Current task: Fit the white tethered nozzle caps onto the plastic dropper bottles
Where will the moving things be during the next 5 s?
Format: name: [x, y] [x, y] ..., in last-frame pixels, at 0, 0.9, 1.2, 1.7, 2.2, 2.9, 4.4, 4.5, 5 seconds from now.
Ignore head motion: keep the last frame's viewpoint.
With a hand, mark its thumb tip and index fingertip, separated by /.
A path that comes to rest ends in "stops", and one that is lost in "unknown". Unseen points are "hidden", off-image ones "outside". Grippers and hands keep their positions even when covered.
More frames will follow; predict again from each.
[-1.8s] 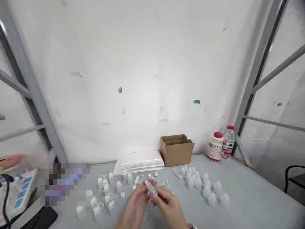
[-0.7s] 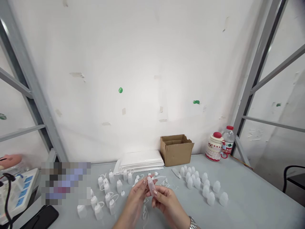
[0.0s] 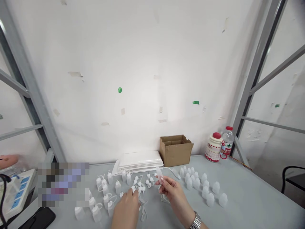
translucent plastic dropper bottle: [160, 176] [156, 180] [155, 181] [152, 187] [149, 192] [152, 190] [153, 188] [153, 187] [152, 189]
white tethered nozzle cap: hidden [142, 191] [148, 185] [142, 185] [145, 185] [147, 183] [148, 184] [148, 183] [146, 184]
left hand: [134, 201]/[139, 198] [142, 193]/[147, 188] [148, 186]/[150, 185] [144, 184]/[144, 177] [144, 179]/[145, 179] [147, 181]/[147, 180] [147, 183]/[148, 181] [147, 183]/[147, 181] [145, 183]/[146, 182]
right hand: [162, 177]/[158, 180] [157, 183]/[153, 187] [156, 184]/[152, 187] [151, 191]/[150, 191] [147, 198]/[148, 198] [156, 184]/[154, 191] [158, 181]/[156, 190] [158, 181]/[154, 186] [157, 183]/[152, 199]

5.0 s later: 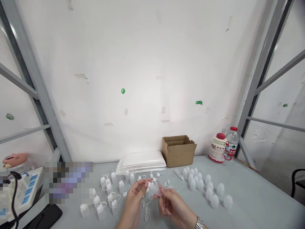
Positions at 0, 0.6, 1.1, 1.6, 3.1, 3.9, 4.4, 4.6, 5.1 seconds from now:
white tethered nozzle cap: [149, 184] [151, 185] [152, 187] [143, 181] [151, 186] stops
left hand: [148, 183]/[149, 182] [151, 184]/[151, 183] [150, 184]/[151, 182] [142, 179]/[142, 177] [150, 183]/[151, 182] stops
right hand: [161, 183]/[156, 199] [161, 180]/[157, 203] [157, 187]/[156, 198] [153, 197]/[153, 195] [159, 183]/[157, 201] [157, 188]/[154, 192] [154, 193]/[154, 192] [160, 184]/[155, 201] [158, 188]/[156, 200]

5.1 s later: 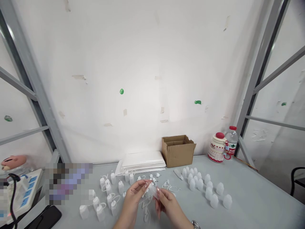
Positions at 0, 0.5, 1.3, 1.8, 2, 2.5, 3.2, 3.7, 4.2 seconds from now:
translucent plastic dropper bottle: [154, 191] [155, 193] [153, 195] [160, 184] [160, 184] [155, 192] stops
white tethered nozzle cap: [151, 186] [151, 188] [148, 188] [157, 177] [157, 177] [150, 189] stops
left hand: [149, 183]/[149, 182] [150, 184]/[150, 183] [140, 177]/[145, 173] [147, 182]/[149, 178] [149, 183]/[152, 181] [147, 183]/[148, 178] [147, 182]/[148, 179] [147, 183]/[147, 180] [148, 182]/[149, 182]
right hand: [158, 188]/[155, 200] [153, 194]/[155, 198] [155, 190]/[153, 199] [162, 180]/[160, 189] [162, 180]/[161, 191] [154, 189]/[157, 197] [154, 190]/[158, 198] stops

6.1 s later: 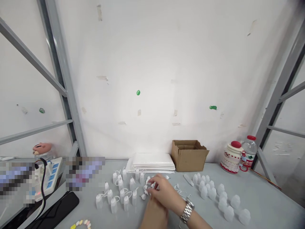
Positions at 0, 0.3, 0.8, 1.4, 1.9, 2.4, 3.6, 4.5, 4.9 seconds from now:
translucent plastic dropper bottle: [188, 179] [185, 180] [180, 181] [174, 182] [167, 182] [165, 186] stops
left hand: [162, 189]/[162, 187] [157, 193]/[159, 187] [158, 199]/[160, 197] [159, 186]/[159, 187] [158, 181]/[157, 183] [157, 181]/[155, 182] [158, 181]/[158, 180] [162, 183]/[159, 179] [160, 181]/[160, 179]
right hand: [150, 188]/[148, 183] [185, 176]/[180, 170] [189, 183]/[184, 182] [173, 179]/[173, 179] [170, 182]/[169, 182] [164, 189]/[166, 188] [168, 191]/[166, 189] stops

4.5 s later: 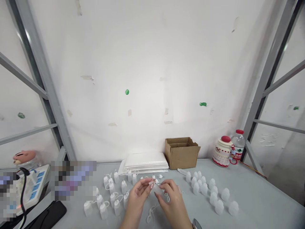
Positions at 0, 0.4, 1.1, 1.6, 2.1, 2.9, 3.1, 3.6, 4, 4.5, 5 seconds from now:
translucent plastic dropper bottle: [158, 190] [157, 188] [156, 191] [155, 191] [154, 193] [152, 194] stops
left hand: [153, 184]/[151, 180] [151, 181]/[152, 179] [151, 184]/[152, 176] [150, 186]/[154, 180] [149, 186]/[154, 183] [150, 186]/[156, 184] [149, 186]/[156, 183] [148, 186]/[156, 184] [149, 185]/[154, 181] [149, 186]/[154, 184] [149, 188]/[154, 187]
right hand: [158, 191]/[159, 190] [159, 190]/[160, 189] [158, 195]/[159, 195] [154, 195]/[158, 199] [152, 196]/[153, 199] [154, 196]/[154, 201] [155, 195]/[154, 200] [155, 195]/[154, 200] [155, 194]/[154, 200] [155, 197]/[153, 201] [152, 198]/[152, 200]

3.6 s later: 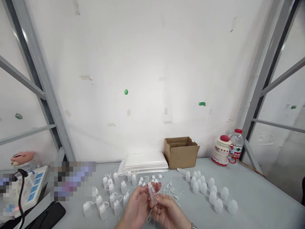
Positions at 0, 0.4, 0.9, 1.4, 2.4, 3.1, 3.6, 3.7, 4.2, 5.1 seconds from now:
translucent plastic dropper bottle: [152, 194] [153, 193] [152, 194] [152, 194] [154, 198] [153, 191] [150, 197] [154, 190] [165, 176] [160, 182]
left hand: [148, 186]/[156, 184] [148, 185]/[153, 181] [149, 186]/[154, 184] [148, 188]/[154, 187] [151, 188]/[155, 190] [147, 186]/[155, 180] [144, 178]/[147, 177] [144, 179]/[146, 177] [142, 195]/[146, 188] [152, 182]/[150, 184]
right hand: [155, 195]/[153, 200] [155, 194]/[154, 200] [154, 197]/[153, 201] [152, 198]/[151, 200] [154, 201]/[152, 199] [152, 195]/[152, 196] [152, 197]/[150, 204] [154, 193]/[151, 201] [166, 177]/[163, 182] [159, 184]/[160, 184]

